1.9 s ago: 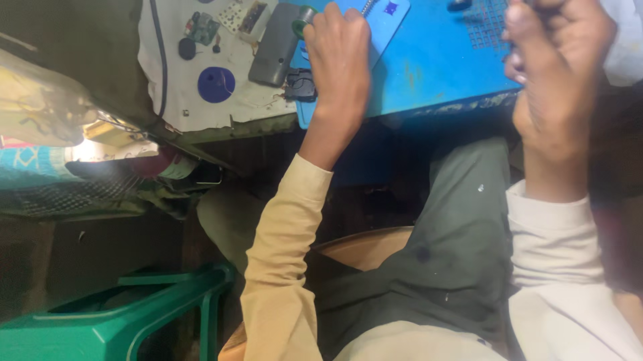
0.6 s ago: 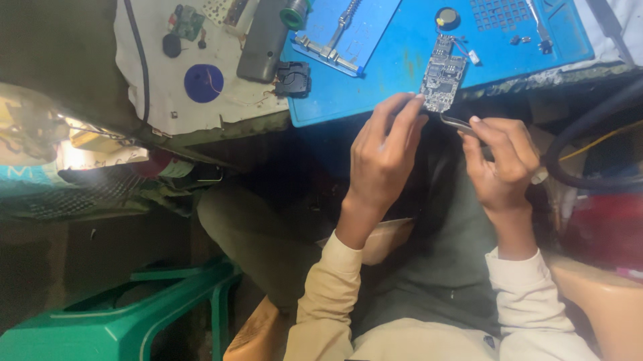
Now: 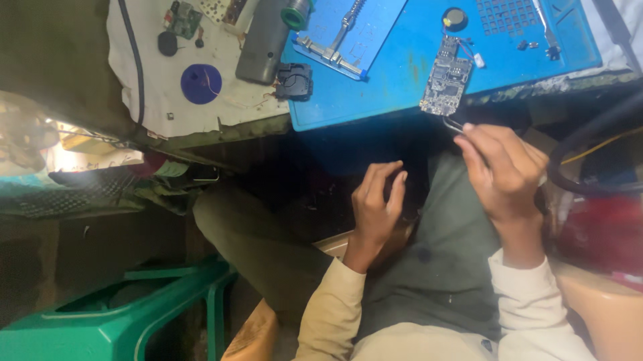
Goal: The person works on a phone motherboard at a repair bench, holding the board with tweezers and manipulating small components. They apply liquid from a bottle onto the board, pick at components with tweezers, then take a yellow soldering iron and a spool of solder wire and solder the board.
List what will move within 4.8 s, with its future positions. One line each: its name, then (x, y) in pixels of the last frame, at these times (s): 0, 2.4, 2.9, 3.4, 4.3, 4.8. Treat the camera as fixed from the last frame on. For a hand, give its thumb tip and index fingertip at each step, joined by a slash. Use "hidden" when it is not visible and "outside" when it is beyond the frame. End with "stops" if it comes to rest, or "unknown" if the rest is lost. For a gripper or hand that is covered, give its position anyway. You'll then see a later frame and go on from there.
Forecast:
curved metal tweezers: (458, 126) hidden hidden (479, 2) stops
phone motherboard: (446, 79) hidden hidden (409, 81) stops
clear plastic bottle with white cap: hidden outside outside outside (439, 210) (453, 211)
left hand: (403, 171)/(398, 160) outside outside (141, 275)/(53, 285) (459, 264)/(414, 194) (465, 277)/(432, 210)
right hand: (458, 137)/(469, 133) (368, 179)/(367, 171) unknown

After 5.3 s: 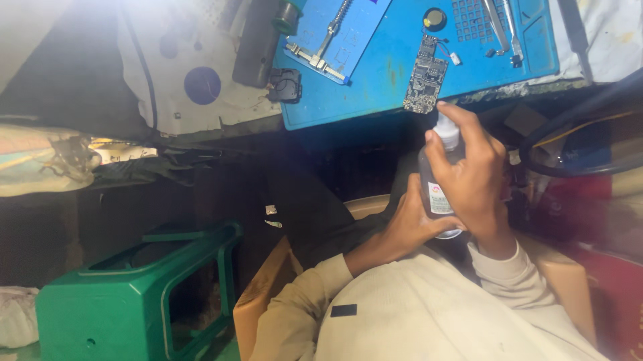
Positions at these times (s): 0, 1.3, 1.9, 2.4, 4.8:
left hand: (464, 226)/(434, 183) (461, 226)/(435, 183) (460, 223)/(433, 178) (461, 215)/(436, 174) (416, 42)/(415, 24)
right hand: (431, 134)/(443, 108) (441, 138)/(451, 116) (444, 134)/(459, 117) (441, 123)/(453, 109) (432, 206)/(437, 199)

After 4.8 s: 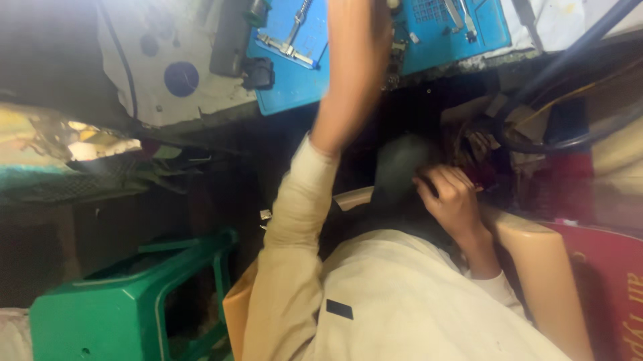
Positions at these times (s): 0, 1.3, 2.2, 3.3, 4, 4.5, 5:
curved metal tweezers: (453, 12) hidden (514, 78) (500, 77) (494, 77) (480, 79) (507, 71)
phone motherboard: (397, 55) (397, 55) (397, 55) (392, 58) (396, 64) (389, 55) (379, 55)
left hand: (381, 17)/outside (379, 115)/(361, 89) (385, 113)/(400, 99) (388, 109)/(389, 86) (406, 112)/(414, 100) (393, 93)/(390, 86) (312, 157)/(302, 149)
right hand: (418, 181)/(422, 173) outside (510, 102)/(493, 112) (499, 101)/(503, 100) (495, 98)/(496, 103) (485, 98)/(483, 103) (512, 91)/(503, 94)

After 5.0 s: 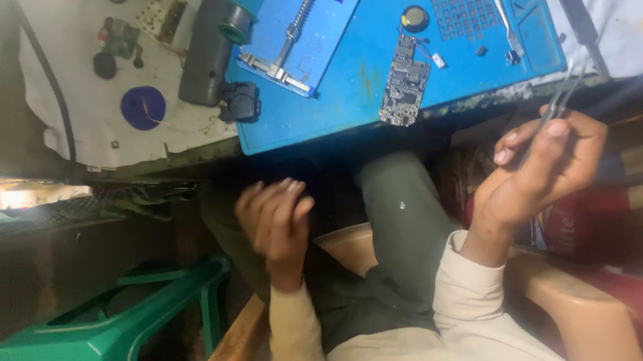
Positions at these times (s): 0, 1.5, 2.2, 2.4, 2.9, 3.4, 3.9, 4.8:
curved metal tweezers: (558, 102) (449, 64) stops
small black component: (512, 58) hidden hidden hidden (379, 110) (361, 102) stops
left hand: (307, 199)/(295, 189) (326, 190)/(282, 156) (323, 190)/(280, 158) (324, 190)/(280, 158) (316, 192)/(272, 163) (310, 195)/(266, 166) stops
right hand: (563, 127)/(545, 128) (518, 68)/(519, 56) (535, 46)/(532, 29) (533, 70)/(525, 55) (395, 116)/(391, 102) (475, 94)/(463, 82) (415, 131)/(428, 112) (448, 128)/(443, 121)

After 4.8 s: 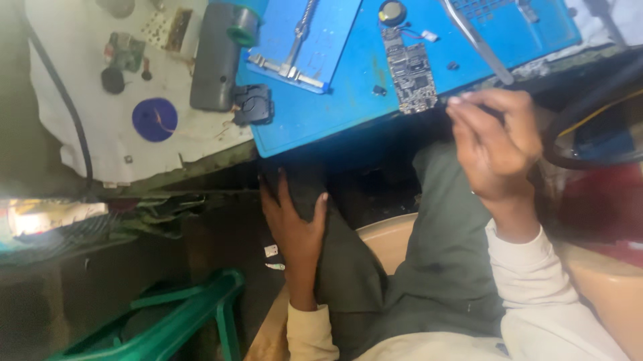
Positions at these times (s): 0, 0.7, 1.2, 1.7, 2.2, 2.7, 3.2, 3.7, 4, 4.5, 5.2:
curved metal tweezers: (477, 42) (477, 42) (477, 42) (477, 42) (477, 42) (559, 25) (416, 204) (416, 203) (417, 202) (422, 201) (416, 197)
tiny silver connector: hidden hidden (438, 140) (392, 187) (388, 191) (380, 196) (384, 200) (389, 208) (391, 205) (394, 206) (394, 198)
left hand: (325, 195)/(280, 170) (326, 195)/(281, 170) (311, 198)/(271, 180) (385, 201)/(386, 191) (381, 197)/(379, 192) (374, 204)/(373, 195) (380, 204)/(375, 196) (384, 212)/(379, 205) (385, 210)/(382, 201) (388, 210)/(383, 201) (386, 202)/(383, 194)
right hand: (465, 110)/(461, 103) (591, 40)/(589, 28) (441, 148)/(443, 144) (393, 194)/(396, 187) (515, 89)/(513, 67) (526, 54)/(530, 38) (420, 202)/(422, 185) (419, 202)/(419, 186) (419, 202)/(420, 185) (422, 202)/(426, 188) (420, 198)/(427, 186)

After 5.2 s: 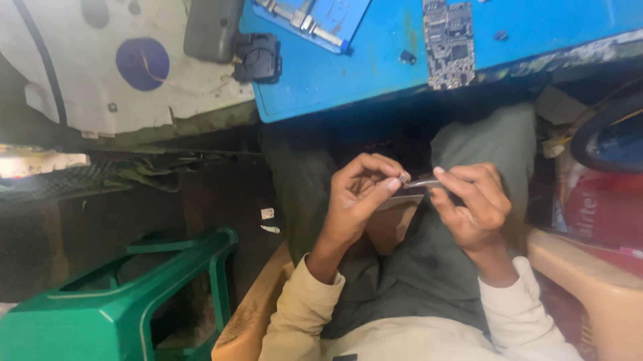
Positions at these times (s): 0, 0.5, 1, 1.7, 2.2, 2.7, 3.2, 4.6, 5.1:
curved metal tweezers: (430, 183) (428, 181) (427, 180) (427, 180) (424, 179) (424, 175) (428, 184) (430, 191) (466, 141)
tiny silver connector: (403, 179) (405, 179) (402, 178) (400, 179) (399, 175) (399, 172) (402, 173) (405, 174) (450, 114)
left hand: (395, 183)/(392, 173) (398, 183)/(403, 172) (395, 183)/(398, 172) (397, 188)/(392, 174) (391, 177)/(397, 166) (390, 175)/(397, 163) (394, 177)/(404, 166) (401, 185)/(402, 163) (420, 152)/(420, 132)
right hand: (431, 183)/(440, 170) (430, 181)/(436, 169) (427, 183)/(431, 164) (427, 183)/(432, 166) (426, 182)/(431, 167) (428, 180)/(433, 164) (422, 187)/(430, 182) (426, 188)/(435, 186) (465, 161)/(473, 165)

